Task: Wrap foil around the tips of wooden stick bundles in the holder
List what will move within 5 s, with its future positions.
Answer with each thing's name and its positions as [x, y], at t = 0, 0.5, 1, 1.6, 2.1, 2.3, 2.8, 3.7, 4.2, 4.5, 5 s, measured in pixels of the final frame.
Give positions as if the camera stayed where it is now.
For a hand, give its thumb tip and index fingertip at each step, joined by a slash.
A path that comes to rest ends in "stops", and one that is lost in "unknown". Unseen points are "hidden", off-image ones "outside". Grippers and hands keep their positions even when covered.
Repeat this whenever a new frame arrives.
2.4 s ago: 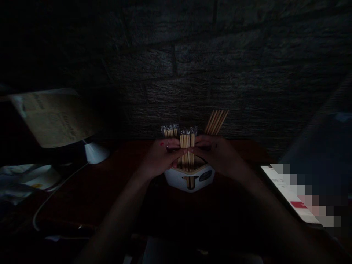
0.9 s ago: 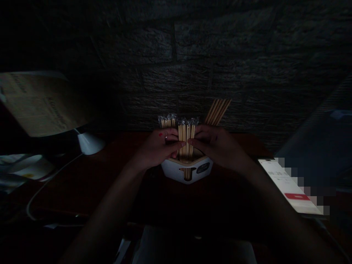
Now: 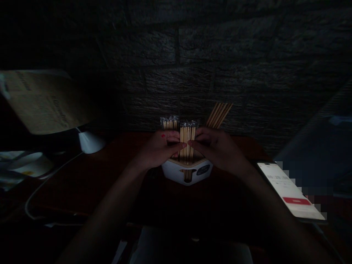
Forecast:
left hand: [187, 148]/[188, 146] [188, 147]/[186, 147] [189, 146]/[189, 145] [189, 139]/[186, 143] [190, 139]/[184, 145] [190, 140]/[185, 144] [190, 140]/[185, 144] [191, 142]/[190, 138] [191, 141]/[190, 138] [191, 142]/[187, 138] [184, 136]/[183, 132]
right hand: [189, 143]/[189, 143] [190, 142]/[189, 142] [190, 142]/[188, 141] [190, 145]/[186, 142] [189, 146]/[189, 142] [189, 145]/[187, 141] [191, 147]/[186, 140] [194, 148]/[188, 140] [193, 146]/[187, 140] [193, 146]/[188, 139] [190, 142]/[189, 127]

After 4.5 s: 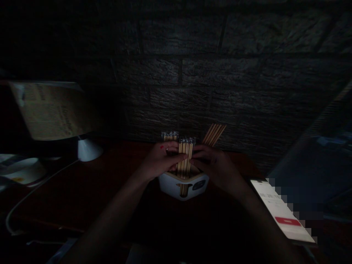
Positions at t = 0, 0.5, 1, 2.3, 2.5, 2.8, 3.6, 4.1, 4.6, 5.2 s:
left hand: [189, 157]/[185, 153] [183, 151]/[182, 147] [182, 151]/[183, 148] [183, 153]/[182, 148] [185, 154]/[184, 148] [186, 154]/[186, 149] [186, 156]/[185, 148] [189, 153]/[186, 144] [189, 153]/[186, 147] [190, 155]/[188, 150]
right hand: [191, 161]/[187, 154] [188, 158]/[188, 143] [186, 158]/[185, 144] [184, 156]/[181, 145] [185, 158]/[181, 148] [188, 157]/[182, 152] [188, 161]/[182, 154] [190, 159]/[185, 154] stops

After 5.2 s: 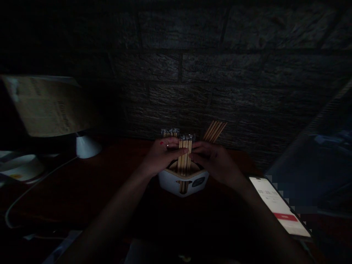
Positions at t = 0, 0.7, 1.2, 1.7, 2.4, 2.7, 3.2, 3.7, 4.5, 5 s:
bundle of wrapped wooden chopsticks: [171, 135] [171, 135] [171, 135] [171, 135] [171, 135] [171, 135] [171, 135] [171, 135] [171, 135] [165, 126]
left hand: [190, 153]/[187, 147] [189, 150]/[187, 146] [186, 148]/[182, 140] [187, 148]/[184, 141] [185, 148]/[183, 141] [185, 148]/[183, 141] [186, 148]/[183, 142] [182, 144]/[179, 137] [157, 95]/[156, 101] [167, 126]/[171, 121]
right hand: [190, 155]/[186, 151] [190, 156]/[186, 152] [188, 155]/[184, 148] [187, 154]/[182, 150] [185, 156]/[182, 149] [186, 155]/[182, 149] [186, 156]/[182, 149] [189, 154]/[187, 147] [184, 136]/[182, 119] [183, 116]/[179, 112]

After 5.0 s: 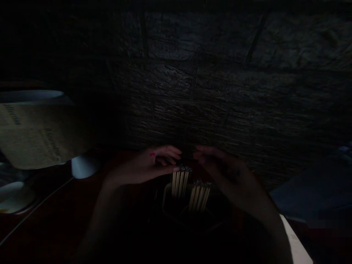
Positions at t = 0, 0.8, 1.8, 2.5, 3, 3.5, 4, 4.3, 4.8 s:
left hand: [179, 169]/[183, 157] [182, 173]/[187, 166] [186, 173]/[191, 167] [178, 176]/[180, 173] [176, 176]/[179, 173] [177, 176]/[180, 173] [179, 177]/[182, 170] [184, 177]/[187, 172] [184, 174]/[187, 172]
right hand: [201, 161]/[195, 151] [193, 172]/[183, 168] [192, 176]/[181, 169] [190, 178]/[180, 175] [186, 179]/[174, 170] [185, 181]/[175, 176] [190, 178]/[184, 179] [191, 174]/[188, 177] [190, 175]/[187, 178]

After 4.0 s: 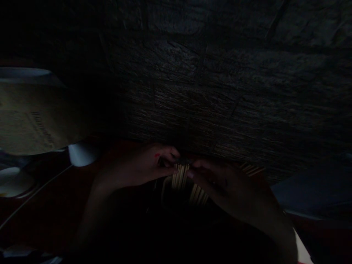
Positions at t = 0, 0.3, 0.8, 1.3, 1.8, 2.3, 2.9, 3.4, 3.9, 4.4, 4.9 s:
bundle of wrapped wooden chopsticks: [199, 193] [199, 193] [199, 193] [199, 193] [199, 193] [199, 193] [199, 193] [199, 193] [199, 193] [205, 198] [203, 194]
left hand: [179, 170]/[183, 163] [184, 171]/[188, 165] [185, 168]/[188, 166] [187, 168]/[190, 165] [188, 168]/[190, 165] [188, 168]/[191, 166] [189, 169]/[190, 166] [183, 167]/[187, 161] [173, 151]/[174, 143] [202, 174]/[205, 169] [203, 180]/[207, 170]
right hand: [191, 172]/[185, 173] [193, 168]/[190, 171] [192, 169]/[188, 172] [194, 170]/[187, 172] [192, 171]/[184, 169] [191, 171]/[181, 165] [191, 172]/[183, 170] [196, 170]/[195, 177] [213, 159]/[208, 151] [225, 182]/[217, 165] [211, 187]/[200, 166]

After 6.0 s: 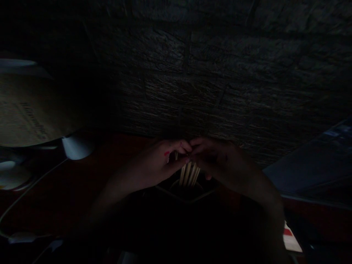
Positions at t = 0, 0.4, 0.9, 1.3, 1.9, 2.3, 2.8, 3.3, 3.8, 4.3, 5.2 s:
bundle of wrapped wooden chopsticks: [190, 172] [190, 171] [190, 171] [189, 172] [190, 172] [189, 172] [190, 174] [189, 174] [190, 180] stops
left hand: [190, 157]/[196, 155] [189, 156]/[196, 156] [191, 156]/[196, 156] [189, 156]/[196, 156] [188, 157]/[194, 156] [188, 156]/[194, 156] [190, 160]/[193, 154] [187, 164]/[192, 158] [178, 176]/[176, 161] [188, 176]/[190, 166] [188, 175]/[189, 168]
right hand: [193, 158]/[185, 153] [192, 160]/[186, 151] [196, 156]/[187, 151] [192, 161]/[186, 156] [193, 159]/[185, 148] [193, 159]/[186, 154] [192, 160]/[187, 145] [188, 163]/[183, 157] [221, 179]/[219, 166] [194, 175]/[192, 161] [189, 179]/[186, 172]

